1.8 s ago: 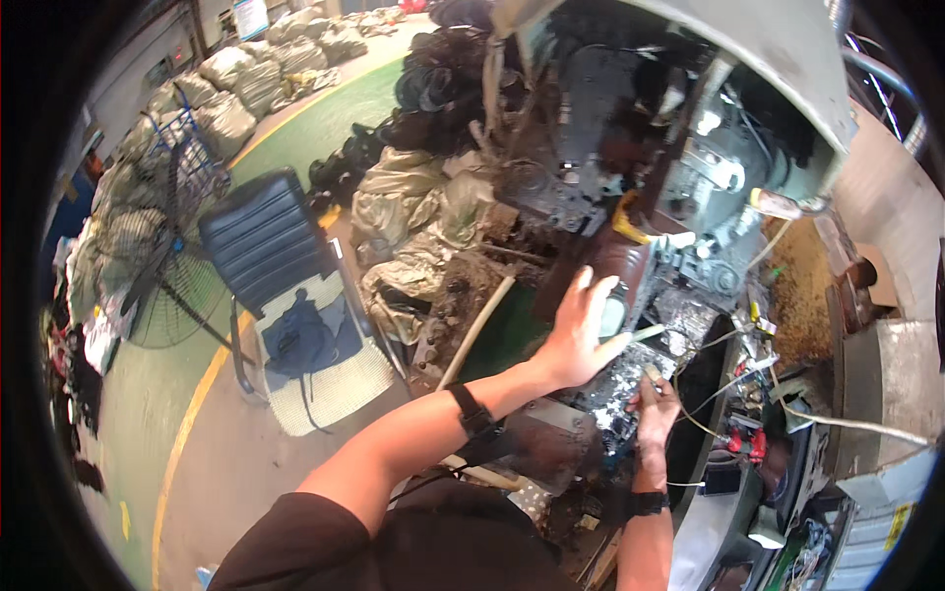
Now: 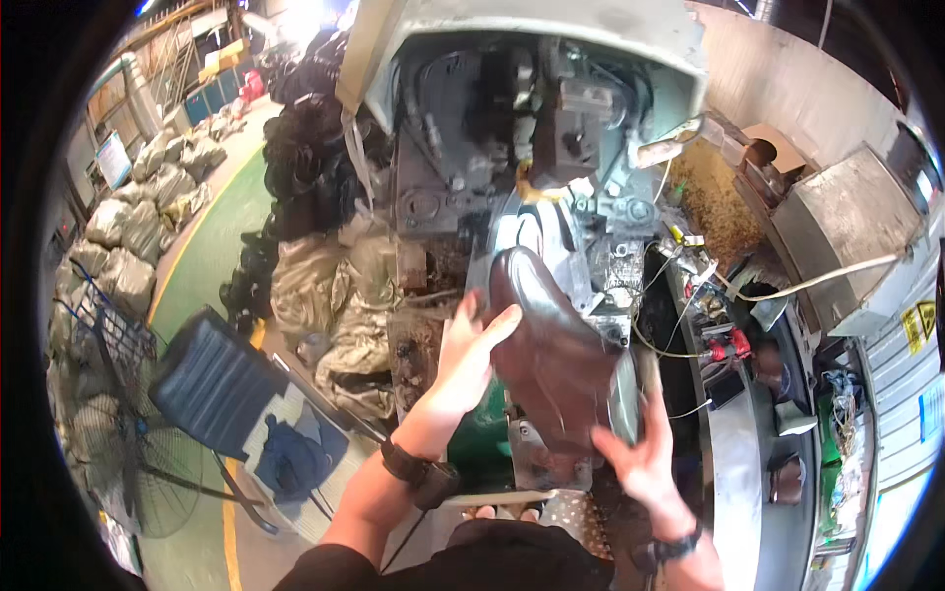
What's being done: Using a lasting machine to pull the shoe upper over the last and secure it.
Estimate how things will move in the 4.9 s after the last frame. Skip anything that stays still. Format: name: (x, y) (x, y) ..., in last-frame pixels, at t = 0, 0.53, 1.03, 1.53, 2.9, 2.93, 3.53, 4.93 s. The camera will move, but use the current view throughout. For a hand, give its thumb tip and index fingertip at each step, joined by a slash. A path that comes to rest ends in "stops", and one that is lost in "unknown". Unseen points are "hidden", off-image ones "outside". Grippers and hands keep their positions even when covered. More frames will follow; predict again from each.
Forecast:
brown leather shoe on a green last: (558, 358) (764, 457) outside outside outside outside outside hidden
brown leather shoe upper: (787, 479) (787, 479) (787, 479) (790, 504) (762, 584) (764, 582) (764, 524) (773, 516)
green plastic shoe last: (793, 420) (793, 420) (793, 420) (793, 420) (776, 539) (772, 537) (732, 549) (750, 559)
left hand: (517, 321)/(495, 291) (684, 402)/(680, 394) (667, 456)/(662, 449) (732, 449)/(727, 445) (724, 549)/(733, 558) (719, 555)/(726, 566) (763, 491)/(755, 492) (772, 475)/(768, 461)
right hand: (599, 432)/(645, 362) (664, 546)/(750, 525) outside (769, 508)/(762, 530) outside outside (704, 552)/(726, 548) (752, 525)/(747, 523)

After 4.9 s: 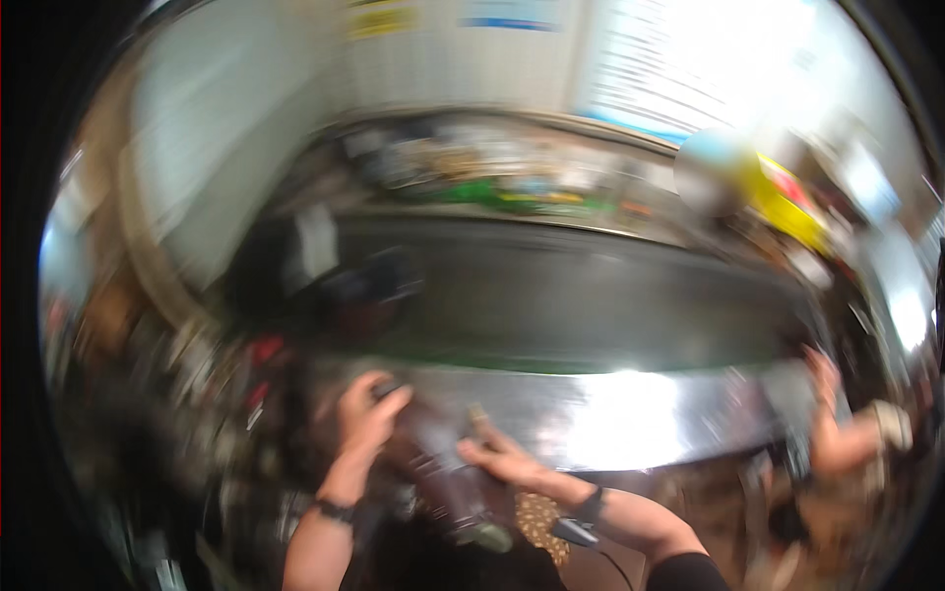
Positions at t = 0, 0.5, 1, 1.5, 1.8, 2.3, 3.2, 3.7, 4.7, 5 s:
brown leather shoe upper: (436, 462) outside hidden hidden hidden outside stops
green plastic shoe last: (481, 533) outside outside outside outside outside hidden hidden hidden hidden
brown leather shoe upper: (365, 297) (365, 297) (365, 297) (365, 297) (365, 297) (365, 297) (365, 297) (365, 297) (493, 351) (515, 402)
green plastic shoe last: (313, 244) (313, 244) (313, 244) (313, 244) (313, 244) (313, 244) (313, 244) (313, 244) (313, 244) (354, 249)
left hand: (403, 391)/(388, 381) (177, 583)/(183, 576) unknown
right hand: (464, 447)/(478, 413) (248, 580)/(244, 566) outside (198, 584)/(198, 578) (200, 583)/(200, 576) (203, 580)/(202, 574) (204, 554)/(208, 544) (345, 489)/(345, 486) (559, 386)/(568, 375) (587, 463)/(585, 447)

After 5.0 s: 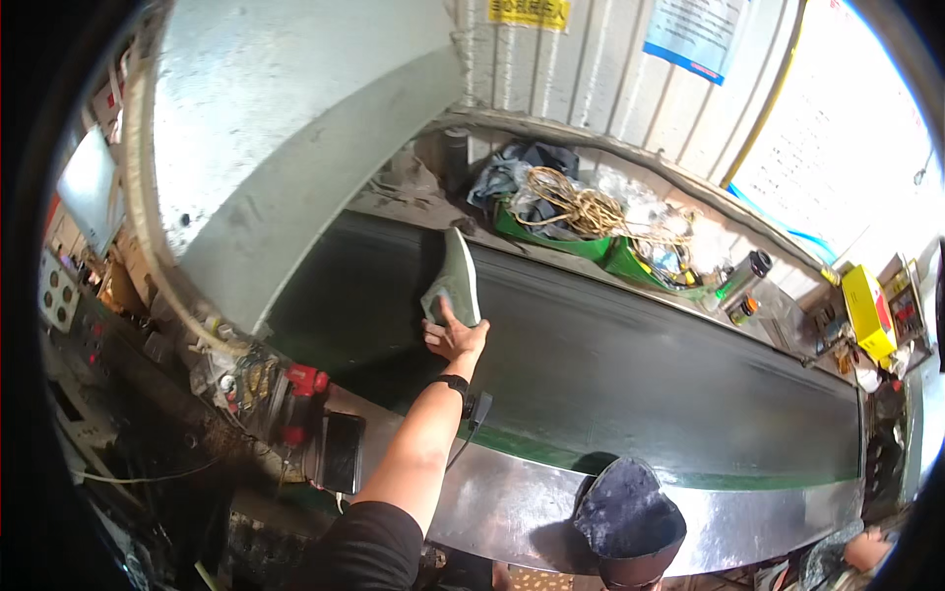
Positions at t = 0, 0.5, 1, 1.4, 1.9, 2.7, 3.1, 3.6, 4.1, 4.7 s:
brown leather shoe upper: (629, 523) (643, 518) outside (587, 538) (572, 552) (580, 558) outside hidden hidden hidden
green plastic shoe last: (453, 284) (537, 455) (560, 477) (582, 579) outside outside outside hidden hidden hidden
left hand: (489, 325)/(441, 296) (509, 505)/(535, 492) (569, 488)/(569, 487) (559, 430)/(549, 433) (517, 447)/(505, 467) (543, 477)/(511, 456) (490, 510)/(461, 483) unknown
right hand: (656, 566)/(656, 547) (675, 558)/(659, 547) outside/(661, 580) (540, 588)/(631, 562) (599, 573)/(623, 531) outside/(596, 570) (557, 574)/(582, 527) outside outside outside/(198, 588)

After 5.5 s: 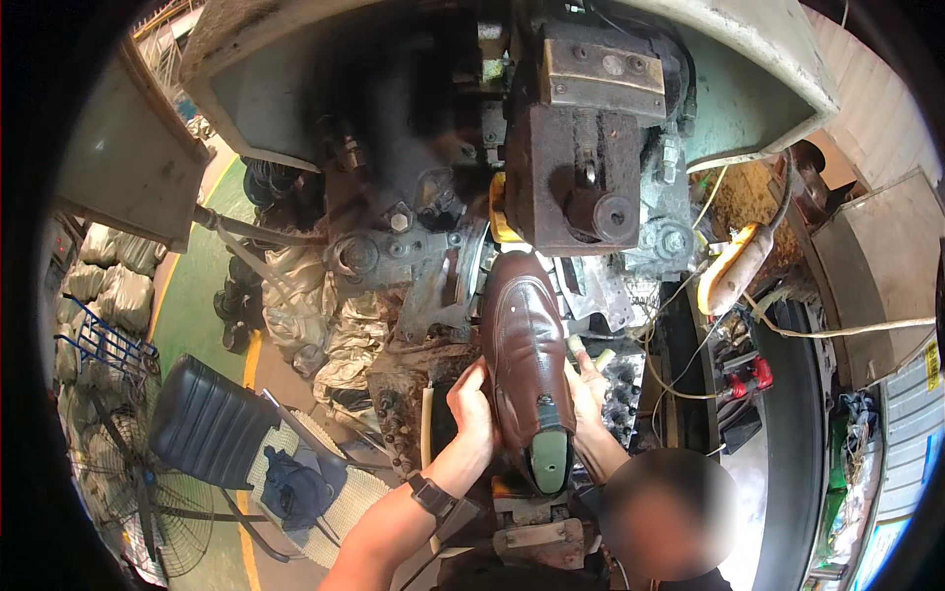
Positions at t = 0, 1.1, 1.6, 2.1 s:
brown leather shoe upper: hidden (473, 488) (471, 491) (360, 508)
brown leather shoe upper: (524, 349) (533, 371) stops
left hand: (480, 365)/(493, 354) (416, 434)/(405, 424) (478, 490)/(460, 458) (270, 454)/(297, 431)
right hand: (559, 355)/(564, 338) (650, 410)/(655, 402) (659, 423)/(663, 405) outside/(541, 576)

